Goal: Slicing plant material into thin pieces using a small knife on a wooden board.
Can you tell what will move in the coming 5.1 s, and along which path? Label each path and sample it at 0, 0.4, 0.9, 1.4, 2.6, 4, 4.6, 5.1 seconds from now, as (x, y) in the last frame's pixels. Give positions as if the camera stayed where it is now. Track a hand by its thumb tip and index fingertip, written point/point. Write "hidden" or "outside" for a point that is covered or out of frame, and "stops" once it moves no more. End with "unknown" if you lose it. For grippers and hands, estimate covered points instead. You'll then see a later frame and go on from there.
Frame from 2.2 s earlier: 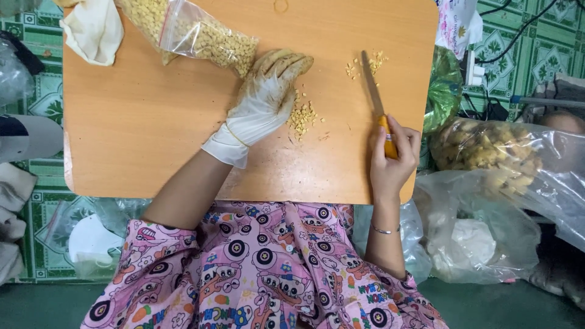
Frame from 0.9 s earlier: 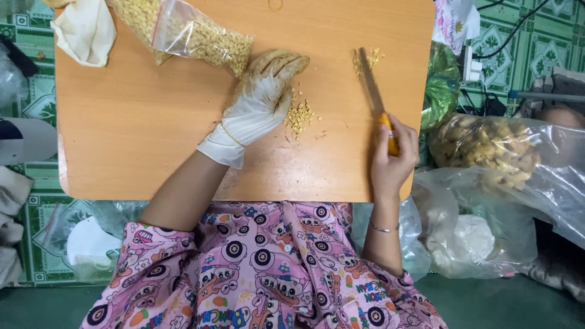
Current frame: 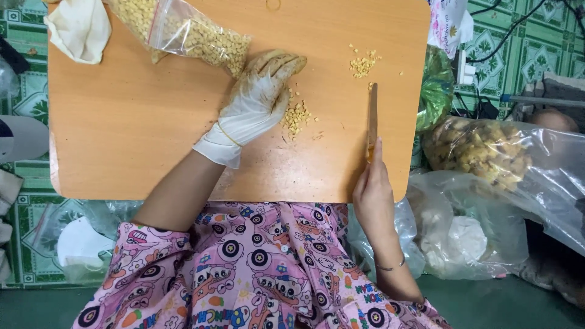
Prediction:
small knife with yellow handle: (372, 139) (371, 139) (374, 138) (366, 138) (365, 137) (375, 135) (378, 122) (390, 119)
right hand: (367, 172)/(382, 142) (366, 173)/(380, 142) (368, 172)/(384, 140) (365, 173)/(375, 141) (362, 174)/(373, 140) (385, 159)/(381, 135) (380, 152)/(389, 125) (384, 147)/(399, 124)

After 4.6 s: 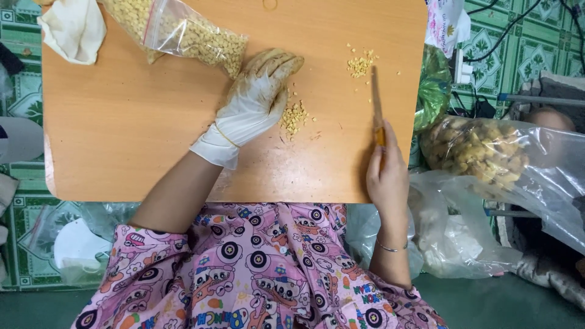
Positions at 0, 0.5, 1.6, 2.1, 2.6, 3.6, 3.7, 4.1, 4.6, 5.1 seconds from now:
small knife with yellow handle: (378, 121) (390, 118) (273, 208) (298, 154) (317, 115) (344, 136) stops
left hand: (280, 90)/(298, 59) (278, 88)/(296, 56) (311, 90)/(307, 81) (314, 86)/(312, 78) (307, 95)/(311, 82) (300, 97)/(328, 74) (301, 94)/(328, 73) (303, 92)/(329, 77) (307, 94)/(324, 80) (305, 93)/(321, 80)
right hand: (380, 151)/(389, 124) (384, 146)/(399, 123) (298, 248)/(267, 238) unknown

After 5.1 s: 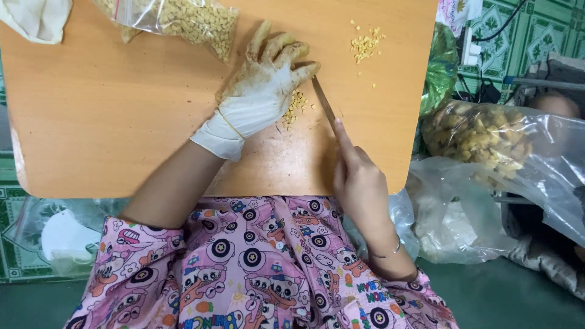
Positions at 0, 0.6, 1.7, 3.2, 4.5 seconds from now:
small knife with yellow handle: (335, 125) (344, 119) (353, 113) (342, 148) (356, 152)
left hand: (293, 80)/(311, 65) (293, 79)/(312, 53) (285, 77)/(312, 37) (287, 84)/(312, 59) (289, 84)/(309, 59)
right hand: (343, 157)/(341, 123) (351, 148)/(354, 121) (363, 131)/(366, 116) (349, 165)/(352, 156) (367, 169)/(368, 155)

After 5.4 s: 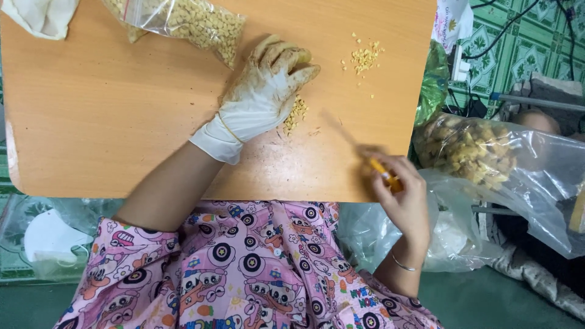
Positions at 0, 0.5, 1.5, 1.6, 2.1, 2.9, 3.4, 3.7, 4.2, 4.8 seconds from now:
small knife with yellow handle: (363, 153) (347, 156) (362, 150) (357, 151) (379, 108) (382, 106) (370, 134) (372, 144) (379, 127) (355, 134)
left hand: (292, 93)/(314, 68) (290, 91)/(313, 66) (292, 91)/(312, 68) (293, 92)/(312, 69) (301, 96)/(317, 75) (306, 108)/(310, 95) (303, 107)/(308, 93) (303, 104)/(308, 92) (309, 134)/(301, 117) (323, 114)/(311, 99)
right hand: (376, 180)/(375, 158) (359, 177)/(358, 159) (370, 172)/(373, 155) (367, 172)/(370, 154) (395, 118)/(386, 105) (393, 116)/(387, 101) (386, 144)/(381, 120) (386, 163)/(390, 145) (368, 161)/(386, 136) (355, 169)/(366, 143)

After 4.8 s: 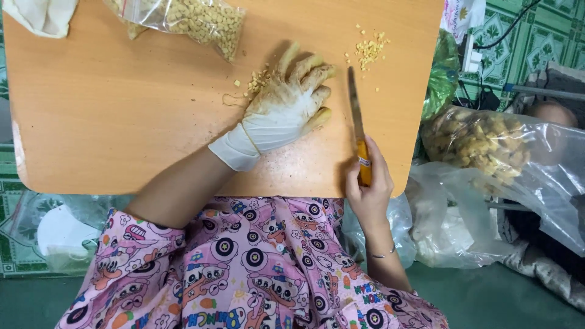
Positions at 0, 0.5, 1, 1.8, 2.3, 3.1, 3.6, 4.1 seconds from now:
small knife with yellow handle: (359, 131) (352, 134) (344, 140) (344, 144) (350, 136) stops
left hand: (327, 110)/(315, 95) (311, 104)/(313, 86) (308, 98)/(312, 81) (310, 98)/(318, 87) (304, 99)/(319, 83) (300, 105)/(320, 81) (306, 101)/(321, 85) (309, 97)/(320, 85)
right hand: (359, 166)/(371, 140) (354, 165)/(360, 140) (349, 168)/(354, 144) (350, 167)/(352, 145) (357, 159)/(360, 139) stops

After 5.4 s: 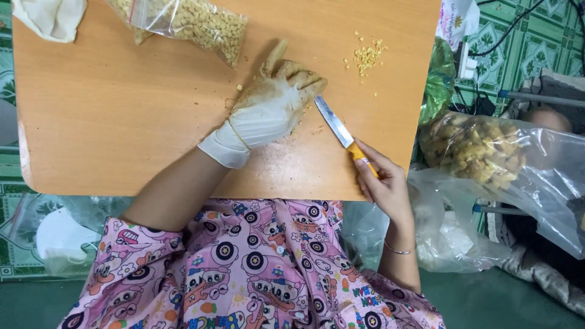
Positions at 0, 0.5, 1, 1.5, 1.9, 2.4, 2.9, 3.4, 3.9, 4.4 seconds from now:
small knife with yellow handle: (348, 143) (351, 141) (368, 131) (344, 145) (344, 149) (361, 137) (360, 134) (360, 139) stops
left hand: (304, 99)/(320, 82) (300, 93)/(321, 70) (297, 97)/(320, 68) (295, 91)/(315, 68) (295, 88)/(313, 68) (296, 92)/(314, 68) (294, 93)/(316, 72) (304, 97)/(319, 77) (302, 100)/(326, 81) (303, 98)/(326, 81)
right hand: (360, 165)/(357, 142) (363, 166)/(368, 146) (371, 158)/(378, 141) (357, 164)/(361, 147) (357, 166)/(363, 148) (367, 161)/(376, 143) stops

